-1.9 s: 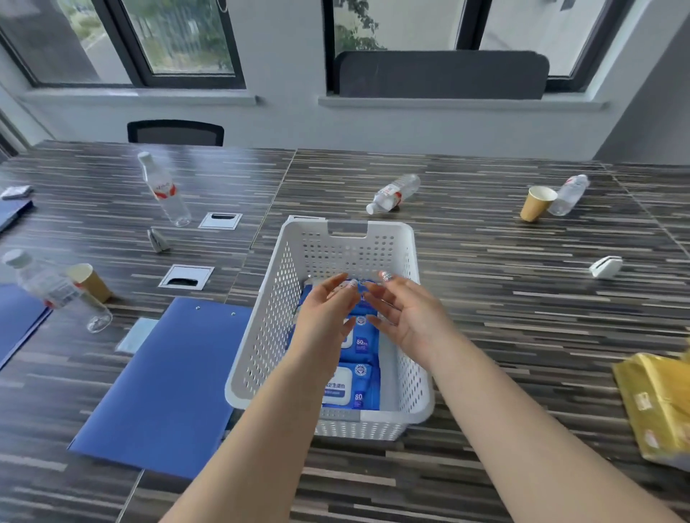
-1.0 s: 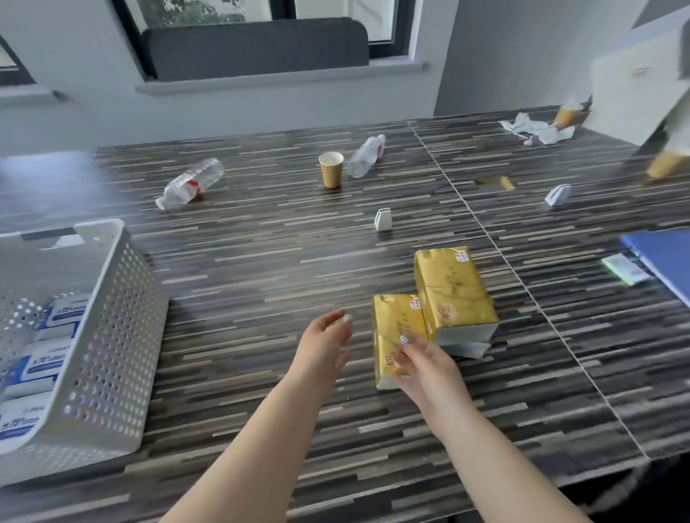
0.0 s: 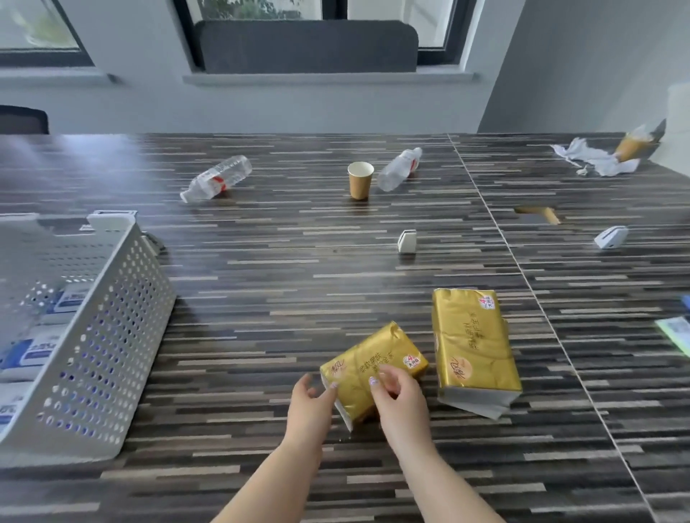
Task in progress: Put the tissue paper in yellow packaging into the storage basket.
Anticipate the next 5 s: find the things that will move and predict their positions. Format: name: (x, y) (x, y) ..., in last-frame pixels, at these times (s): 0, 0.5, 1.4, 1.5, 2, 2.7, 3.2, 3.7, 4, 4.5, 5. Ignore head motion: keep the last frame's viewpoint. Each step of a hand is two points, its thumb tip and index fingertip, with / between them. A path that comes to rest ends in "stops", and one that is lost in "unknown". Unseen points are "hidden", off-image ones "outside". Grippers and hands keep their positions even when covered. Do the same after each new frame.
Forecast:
yellow tissue pack: (372, 369) (365, 372) (289, 325) (282, 330) (251, 348) (249, 358) (239, 375) (229, 377) (239, 359) (224, 338) (223, 338)
left hand: (337, 384)/(310, 372) (335, 376)/(333, 369) (249, 333)/(218, 304) (241, 339)/(212, 309) (192, 366)/(186, 335) (154, 375)/(138, 321) (142, 370)/(155, 351) (156, 375)/(158, 350) (161, 353)/(159, 329) (183, 382)/(180, 341) (168, 373)/(182, 343)
right hand: (373, 377)/(378, 361) (377, 346)/(407, 322) (331, 293)/(342, 284) (330, 294)/(335, 290) (297, 296)/(300, 294) (293, 301)/(277, 294) (267, 322)/(257, 309) (246, 334)/(249, 316) (268, 303)/(266, 288) (238, 355)/(274, 280) (237, 347)/(289, 270)

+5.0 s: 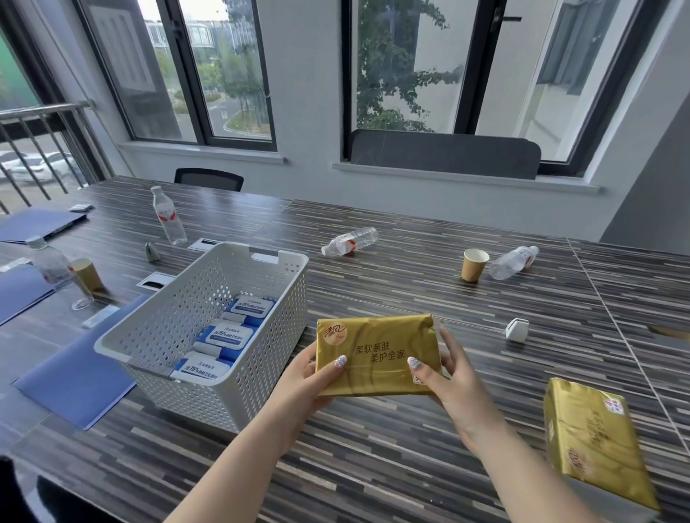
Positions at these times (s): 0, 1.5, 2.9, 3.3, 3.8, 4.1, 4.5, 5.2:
yellow tissue pack: (378, 355) (228, 289) (248, 292) stops
yellow tissue pack: (599, 442) (599, 442) (599, 442) (599, 442) (599, 442) (599, 442) (599, 442) (585, 427)
left hand: (351, 363)/(349, 350) (195, 273)/(201, 288) (223, 286)/(225, 297) (209, 265)/(221, 268) (302, 287)/(308, 276) (413, 354)/(413, 342) (540, 431)/(522, 415) (578, 446)/(571, 446)
right hand: (409, 357)/(435, 318) (238, 284)/(252, 289) (261, 282)/(285, 293) (246, 269)/(252, 257) (326, 294)/(338, 281) (447, 358)/(463, 344) (607, 431)/(618, 415) (612, 455)/(616, 449)

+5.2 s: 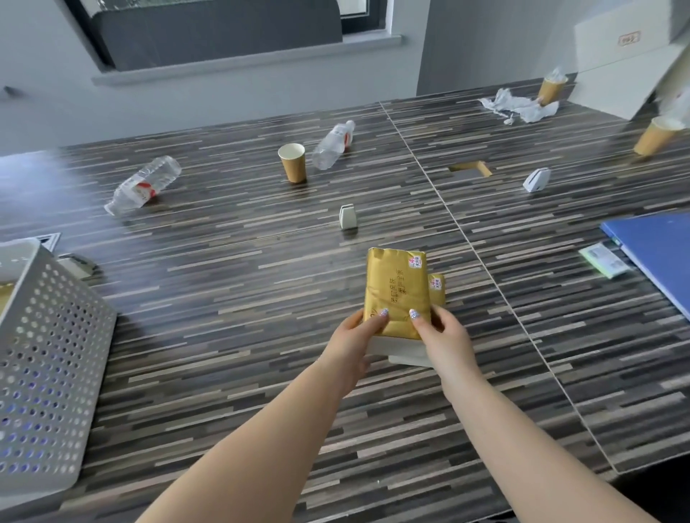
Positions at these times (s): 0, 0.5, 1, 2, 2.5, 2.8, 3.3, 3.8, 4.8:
yellow tissue pack: (397, 291) (248, 322) (36, 351) outside outside outside outside outside outside
left hand: (389, 315)/(388, 314) (197, 336)/(217, 326) outside outside outside outside outside outside outside
right hand: (413, 309)/(420, 298) (270, 269)/(284, 238) (29, 304)/(73, 268) outside outside outside outside outside outside

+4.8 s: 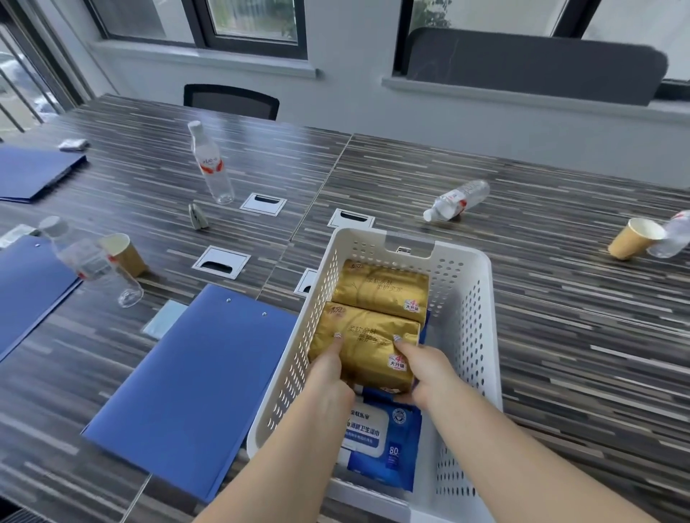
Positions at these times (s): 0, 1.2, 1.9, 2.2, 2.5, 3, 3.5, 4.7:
yellow tissue pack: (367, 343) (349, 339) stops
yellow tissue pack: outside outside outside outside outside outside outside (671, 468)
left hand: (344, 330)/(342, 351) outside outside outside outside outside outside/(663, 405) (667, 478)/(597, 391)
right hand: (389, 340)/(391, 345) outside outside outside outside outside outside outside

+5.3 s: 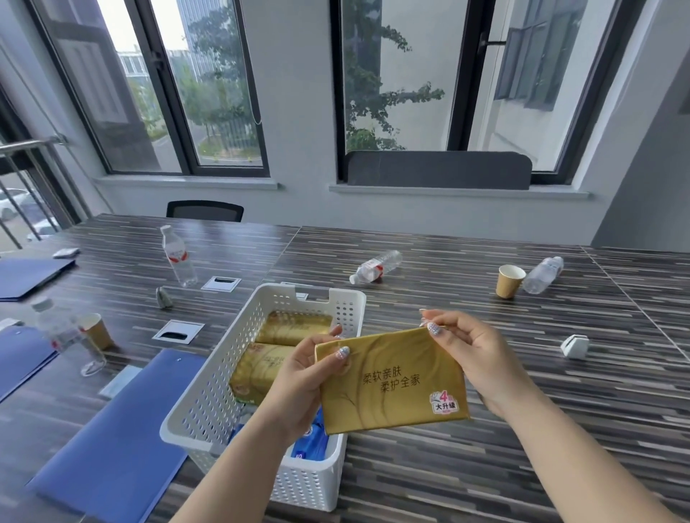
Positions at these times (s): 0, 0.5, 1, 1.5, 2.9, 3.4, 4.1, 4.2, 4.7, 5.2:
yellow tissue pack: (262, 371) (262, 371) (262, 371) (262, 371) (262, 371) (262, 371) (262, 371) (262, 371) (262, 371) (284, 367)
yellow tissue pack: (391, 380) (377, 349) (356, 345) (289, 358) (278, 421) (272, 420) (249, 418) (249, 418) (249, 418) (256, 421)
left hand: (352, 358)/(347, 350) (348, 356)/(351, 338) (317, 343)/(330, 347) (251, 343)/(262, 356) (231, 402)/(234, 401) (243, 394)/(244, 385) (300, 385)/(285, 372) (331, 392)/(327, 388) (344, 405)/(347, 433) (345, 410)/(331, 422)
right hand: (429, 328)/(423, 323) (416, 303)/(413, 293) (369, 344)/(376, 318) (296, 359)/(311, 346) (286, 414)/(283, 427) (281, 418)/(284, 426) (347, 337)/(345, 329) (359, 336)/(358, 329) (346, 353)/(361, 345) (351, 365)/(359, 352)

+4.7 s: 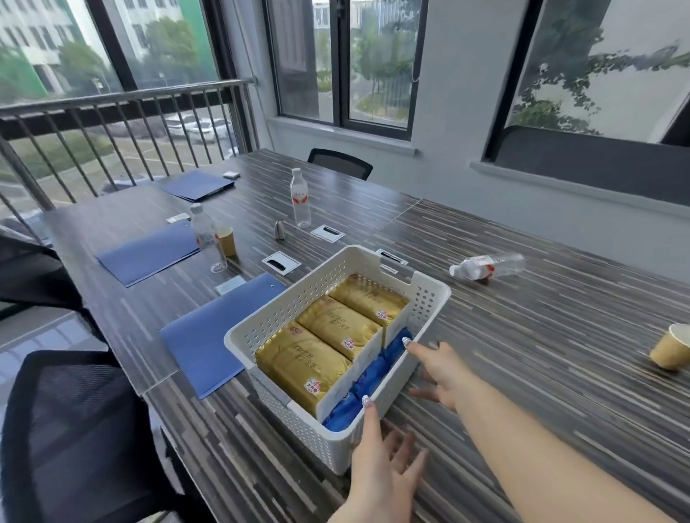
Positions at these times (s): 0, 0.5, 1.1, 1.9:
yellow tissue pack: (371, 301) (377, 302) (451, 334) (486, 342)
yellow tissue pack: (340, 328) (346, 328) (402, 333) (433, 316)
yellow tissue pack: (303, 366) (304, 364) (352, 332) (392, 299)
white perforated storage basket: (340, 350) (348, 346) (402, 347) (420, 323)
left hand: (373, 392)/(372, 419) (376, 396)/(362, 400) (346, 369)/(335, 373) (359, 306)/(351, 312)
right hand: (401, 343)/(424, 341) (404, 356)/(420, 347) (408, 375)/(411, 383) (466, 376)/(484, 391)

